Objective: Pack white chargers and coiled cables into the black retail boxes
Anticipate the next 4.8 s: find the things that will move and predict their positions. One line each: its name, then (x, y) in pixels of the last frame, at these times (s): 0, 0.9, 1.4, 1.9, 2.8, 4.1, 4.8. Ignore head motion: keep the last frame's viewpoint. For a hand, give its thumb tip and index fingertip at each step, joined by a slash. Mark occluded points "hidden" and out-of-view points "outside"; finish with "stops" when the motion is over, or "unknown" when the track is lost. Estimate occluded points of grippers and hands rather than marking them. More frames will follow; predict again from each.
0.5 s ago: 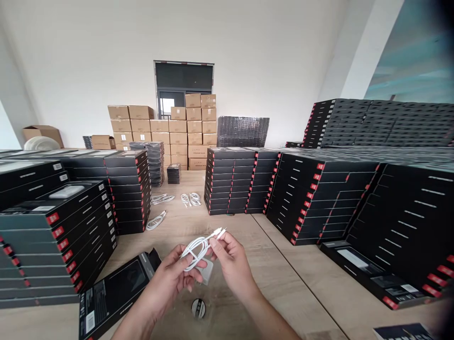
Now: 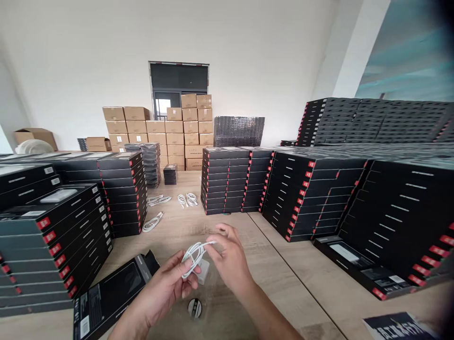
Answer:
coiled white cable: (194, 257) (189, 262) (189, 252) (196, 256) (218, 255) (196, 249) (192, 259)
clear tray with white charger: (199, 288) (199, 288) (199, 288) (199, 288) (199, 288) (187, 238) (188, 243)
left hand: (193, 256)/(197, 261) (188, 248)/(194, 268) (197, 254)/(195, 262) (201, 259)/(200, 262) (184, 265)/(187, 263) (187, 246)/(181, 236) (190, 254)/(180, 241)
right hand: (209, 242)/(206, 241) (196, 245)/(194, 256) (195, 246)/(192, 257) (205, 237)/(194, 237) (219, 229)/(217, 233) (213, 235)/(204, 227) (201, 248)/(200, 233)

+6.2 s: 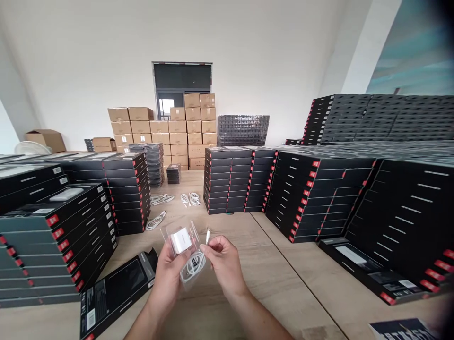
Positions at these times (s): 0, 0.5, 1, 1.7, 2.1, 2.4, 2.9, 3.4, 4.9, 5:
coiled white cable: (194, 265) (193, 268) (194, 276) (184, 273) (187, 274) (190, 275) (189, 289) (199, 282) (191, 257) (192, 258)
clear tray with white charger: (186, 251) (186, 252) (189, 259) (182, 257) (183, 257) (184, 257) (189, 269) (203, 265) (206, 247) (210, 248)
black retail box: (118, 290) (118, 290) (118, 290) (118, 290) (118, 290) (118, 290) (118, 290) (121, 285) (173, 261) (175, 261)
left hand: (189, 246)/(183, 229) (192, 248)/(188, 233) (195, 257)/(194, 239) (185, 254)/(182, 239) (185, 255)/(181, 239) (188, 255)/(183, 240) (187, 270)/(192, 250) (155, 276)/(154, 255) (196, 276)/(185, 228) (202, 275)/(186, 228)
right hand: (201, 243)/(209, 248) (201, 242)/(199, 234) (205, 249)/(193, 238) (198, 264)/(189, 233) (200, 254)/(188, 237) (199, 251)/(188, 235) (215, 232)/(210, 221) (217, 234)/(213, 231) (208, 258)/(205, 243) (208, 257)/(205, 244)

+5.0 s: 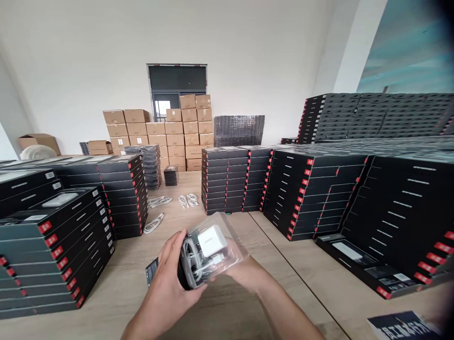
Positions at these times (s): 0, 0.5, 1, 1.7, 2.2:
coiled white cable: (192, 261) (200, 252) hidden hidden hidden
clear tray with white charger: (209, 249) (199, 236) (195, 252) (196, 260) (195, 262)
black retail box: (174, 264) (202, 276) (203, 268) (197, 260) (196, 261)
left hand: (201, 278)/(185, 230) (196, 262)/(173, 223) (187, 256)/(197, 238) (181, 251)/(180, 248) (181, 250)/(190, 244)
right hand: (208, 259)/(204, 245) (223, 234)/(212, 233) (220, 235)/(211, 230) (213, 244)/(214, 240) (210, 242)/(201, 242)

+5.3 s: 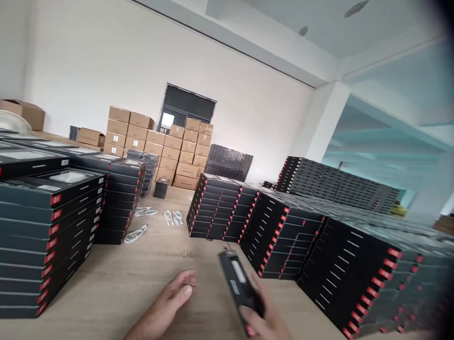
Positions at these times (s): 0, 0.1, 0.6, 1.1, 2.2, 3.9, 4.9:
black retail box: hidden (202, 284) (168, 257) (170, 281) (159, 284) (100, 301) (100, 301)
coiled white cable: (135, 234) (135, 234) (135, 234) (135, 234) (135, 234) (138, 236) (185, 274)
left hand: (191, 286)/(197, 278) (184, 278)/(187, 264) (170, 257)/(150, 233) (167, 301)/(188, 265) (168, 289)/(182, 256) (184, 268)/(181, 246) (187, 278)/(189, 276)

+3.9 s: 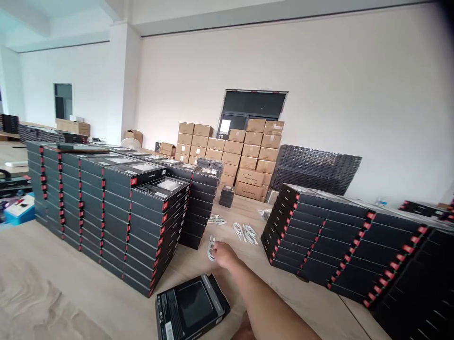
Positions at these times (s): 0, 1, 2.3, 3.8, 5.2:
coiled white cable: (212, 249) outside outside outside outside
left hand: (287, 325)/(272, 285) outside (291, 339)/outside outside outside
right hand: (208, 247)/(210, 244) (314, 334)/(298, 326) outside/(283, 335) outside (313, 328)/(293, 313)

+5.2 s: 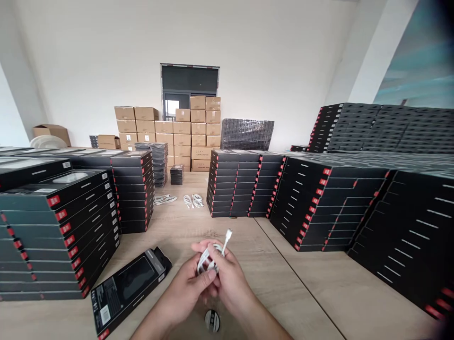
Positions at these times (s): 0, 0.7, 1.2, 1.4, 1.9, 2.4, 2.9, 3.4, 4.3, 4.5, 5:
clear tray with white charger: (213, 311) (206, 264) (207, 243) (203, 245) (204, 253) (207, 252) (197, 245) (195, 243) (190, 253) (187, 249) (190, 252)
coiled white cable: (210, 258) (232, 249) (219, 251) (210, 258) (240, 248) (224, 256) (208, 259) (205, 260) (197, 267) (194, 263) (199, 266)
left hand: (215, 267)/(214, 266) (194, 266)/(194, 262) (207, 262)/(201, 254) (204, 259)/(197, 251) (210, 258)/(202, 258) (211, 262)/(203, 262) (201, 255)/(198, 251) (198, 251)/(194, 245) (195, 256)/(194, 240) (191, 248)/(188, 232) (193, 252)/(186, 230)
right hand: (212, 241)/(206, 239) (237, 230)/(228, 233) (228, 234)/(221, 226) (217, 240)/(210, 229) (248, 222)/(242, 236) (233, 232)/(221, 238) (216, 243)/(210, 227) (214, 245)/(207, 234) (203, 255)/(196, 241) (204, 252)/(200, 238) (210, 245)/(218, 248)

